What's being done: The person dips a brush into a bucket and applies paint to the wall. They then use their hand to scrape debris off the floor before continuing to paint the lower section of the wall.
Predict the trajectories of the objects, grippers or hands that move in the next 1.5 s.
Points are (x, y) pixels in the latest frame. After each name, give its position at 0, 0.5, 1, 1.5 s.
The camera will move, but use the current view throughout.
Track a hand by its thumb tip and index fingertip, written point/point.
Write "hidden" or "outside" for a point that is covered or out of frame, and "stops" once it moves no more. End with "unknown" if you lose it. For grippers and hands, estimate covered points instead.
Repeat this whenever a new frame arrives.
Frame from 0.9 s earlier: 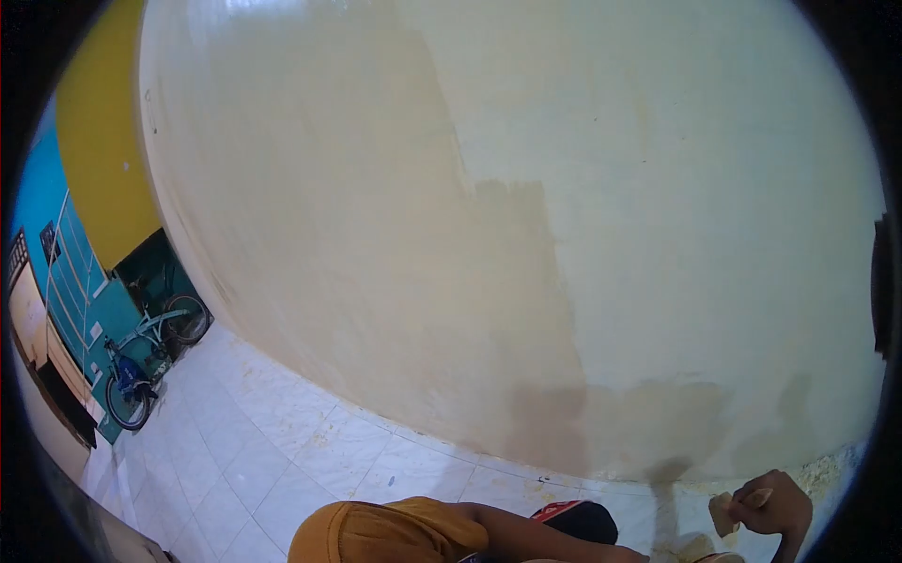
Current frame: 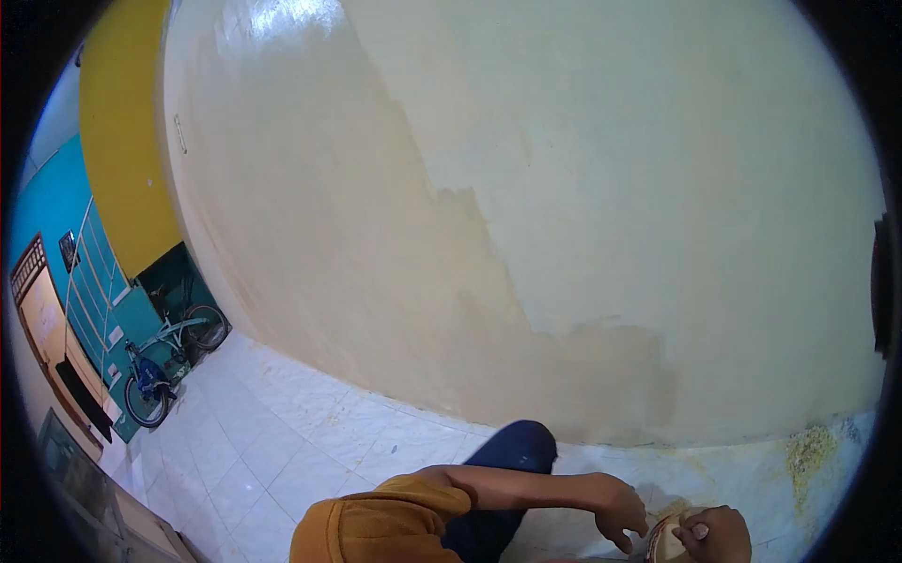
paint brush: (689, 533) (696, 549) (737, 515) (709, 539)
left hand: (622, 552)/(635, 534) outside/(607, 550) (590, 538)/(611, 515) (556, 547)/(576, 526)
right hand: (681, 530)/(688, 524) (690, 549)/(697, 547) (746, 513)/(755, 506) (714, 532)/(714, 544)

